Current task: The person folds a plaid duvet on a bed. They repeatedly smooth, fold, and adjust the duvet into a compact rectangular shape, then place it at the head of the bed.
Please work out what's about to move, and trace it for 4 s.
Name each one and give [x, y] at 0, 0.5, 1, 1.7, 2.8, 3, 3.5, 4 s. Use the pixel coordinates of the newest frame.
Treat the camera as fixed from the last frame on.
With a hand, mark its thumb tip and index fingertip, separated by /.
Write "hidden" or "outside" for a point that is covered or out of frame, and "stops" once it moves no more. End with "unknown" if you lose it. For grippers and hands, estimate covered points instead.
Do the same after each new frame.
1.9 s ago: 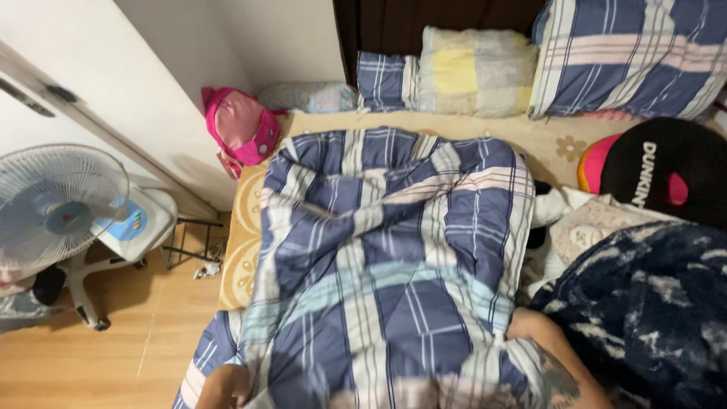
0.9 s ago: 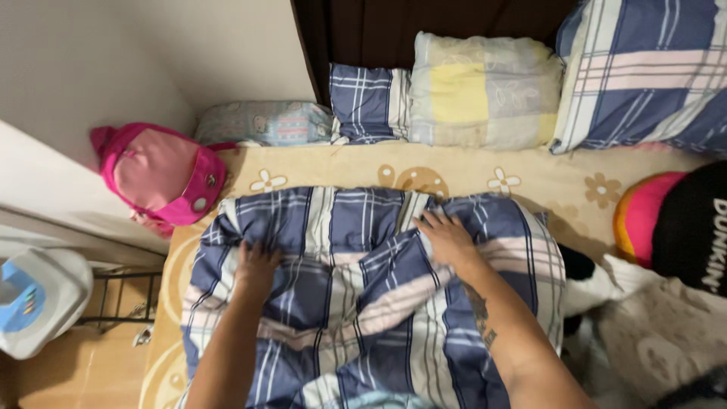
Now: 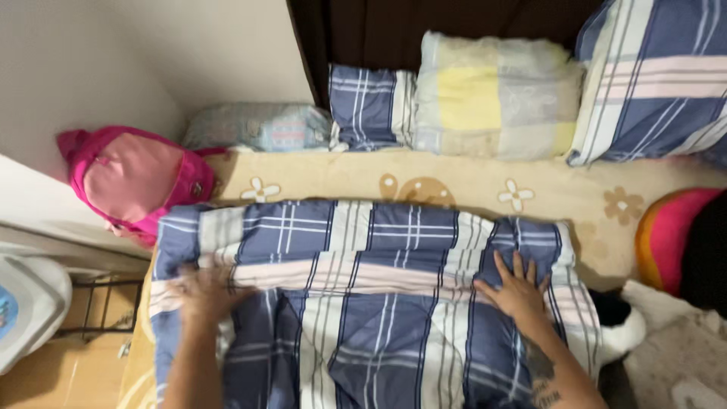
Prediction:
blue plaid duvet: [375, 318] [366, 351] [366, 373] [380, 316] [351, 291] [348, 291] [335, 356] outside
left hand: [258, 289]/[230, 256] [317, 399]/[299, 349] [247, 314]/[204, 288] [236, 237]/[200, 250] [274, 242]/[243, 223] [257, 318]/[224, 290] outside outside
right hand: [473, 280]/[495, 248] [456, 343]/[462, 322] [530, 309]/[574, 286] [545, 242]/[601, 250] [470, 249]/[488, 226] [474, 304]/[488, 269] outside/[462, 392] outside

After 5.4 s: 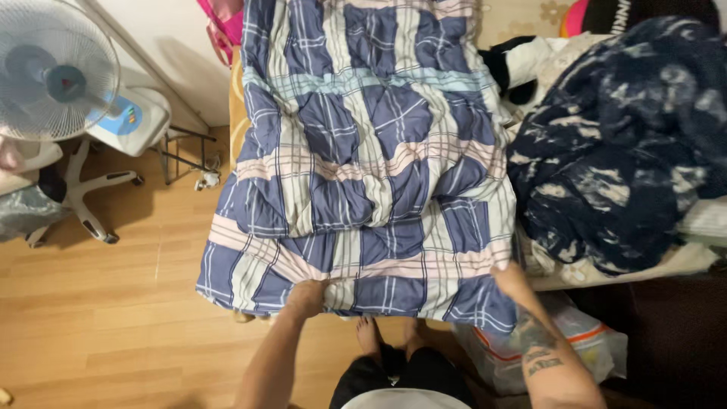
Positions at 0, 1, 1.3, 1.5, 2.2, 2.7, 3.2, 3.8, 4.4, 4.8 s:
blue plaid duvet: [369, 153] [359, 168] [360, 171] [346, 173] [345, 181] [346, 208] [349, 182] [369, 186] [380, 153] [383, 68]
left hand: [318, 300]/[329, 286] [296, 322]/[259, 320] [281, 324]/[253, 326] [265, 317]/[234, 323] [264, 313]/[265, 282] [296, 376]/[320, 354] [217, 284]/[233, 261] [273, 343]/[287, 301] [289, 226]/[289, 220] outside
right hand: [484, 268]/[492, 267] [336, 322]/[322, 288] [317, 329]/[297, 298] [297, 337]/[279, 305] [303, 301]/[306, 286] [383, 305]/[374, 283] [469, 278]/[473, 264] [509, 285]/[506, 273] [504, 178]/[498, 174] outside

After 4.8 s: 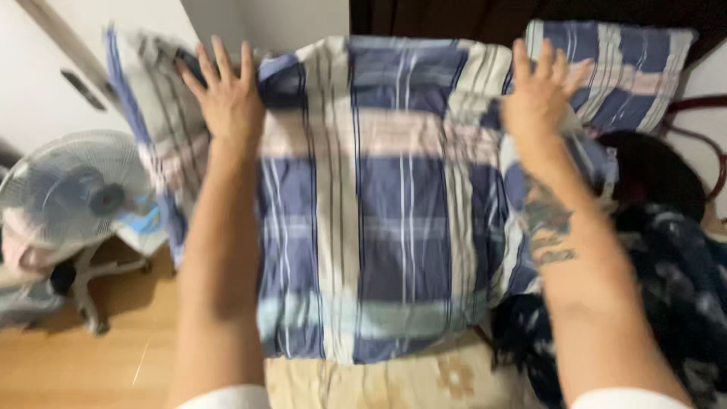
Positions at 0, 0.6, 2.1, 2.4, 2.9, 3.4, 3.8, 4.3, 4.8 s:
blue plaid duvet: [369, 199] [378, 189] [382, 198] [379, 197] [359, 261] [344, 269] [365, 257] [373, 257] [353, 284]
left hand: [258, 109]/[245, 81] [308, 288]/[297, 257] [281, 260]/[268, 258] [279, 293]/[276, 289] outside [420, 277]/[395, 260] [425, 266]/[404, 254] [409, 233]/[392, 211] [477, 315]/[458, 271]
right hand: [498, 116]/[513, 85] [458, 260]/[498, 253] [468, 254]/[492, 245] [493, 231]/[502, 224] [485, 278]/[491, 267] [413, 311]/[413, 294] [453, 276]/[458, 259] [448, 321]/[443, 288] [513, 374]/[532, 360]

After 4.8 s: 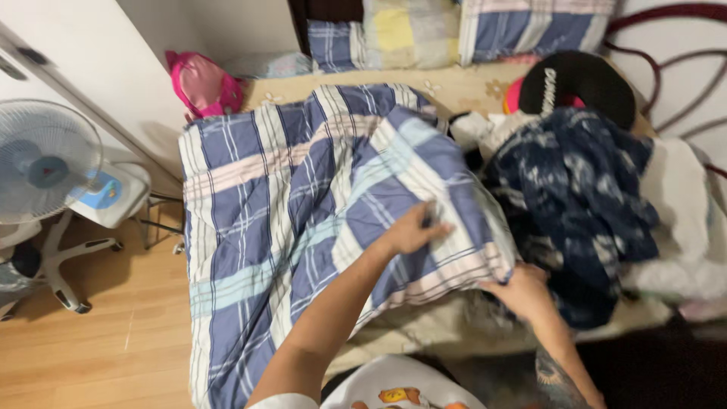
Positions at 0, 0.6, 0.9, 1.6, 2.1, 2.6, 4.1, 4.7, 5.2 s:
blue plaid duvet: [329, 222] [334, 241] [325, 232] [347, 223] [345, 229] [336, 224] [279, 230] [314, 234] [312, 235]
left hand: [444, 233]/[427, 200] [292, 381]/[274, 339] [239, 354]/[190, 360] [281, 344]/[272, 315] [291, 366]/[279, 323] [338, 364]/[341, 340] [191, 247]/[192, 236] [255, 311]/[254, 319] [253, 351]/[252, 355]
right hand: [481, 286]/[499, 274] [449, 327]/[485, 291] [419, 329]/[450, 290] [514, 278]/[505, 263] [444, 322]/[458, 289] [407, 325]/[394, 298] [362, 212]/[351, 196] [376, 248]/[379, 222] [316, 314]/[317, 279]

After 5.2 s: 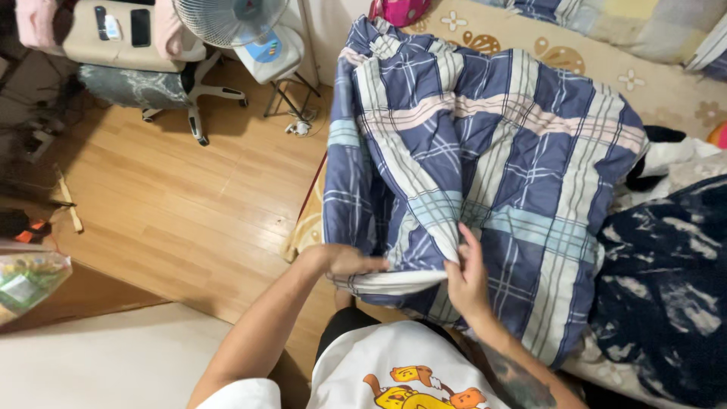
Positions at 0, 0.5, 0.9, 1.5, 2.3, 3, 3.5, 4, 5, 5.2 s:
blue plaid duvet: [477, 187] [432, 179] [447, 193] [446, 194] [475, 184] [471, 205] [253, 207] [98, 162] outside outside
left hand: [382, 268]/[368, 270] [377, 303]/[376, 288] [339, 285]/[345, 277] [308, 248]/[300, 243] [403, 273]/[388, 253] [353, 265]/[360, 260] outside outside outside outside
right hand: [453, 261]/[466, 230] [472, 282]/[496, 268] [382, 241]/[397, 214] [546, 317]/[582, 325] [468, 331]/[495, 289] [507, 252]/[518, 223] [260, 98]/outside outside outside outside

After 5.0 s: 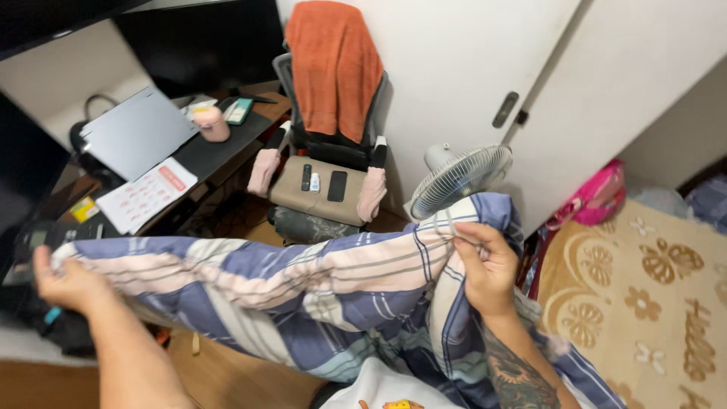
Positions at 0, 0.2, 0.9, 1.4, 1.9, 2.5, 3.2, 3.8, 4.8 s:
blue plaid duvet: [329, 295] [304, 282] [361, 290] [410, 308] [369, 302] [445, 330] [637, 385] outside [670, 385]
left hand: [68, 261]/[40, 244] [66, 239]/[51, 222] [126, 151]/[129, 137] [238, 254]/[244, 230] [248, 247]/[235, 240] [564, 242]/[572, 185] [564, 345]/[559, 289] outside [523, 349]/[541, 328]
right hand: [460, 244]/[461, 230] [497, 250]/[503, 237] unknown

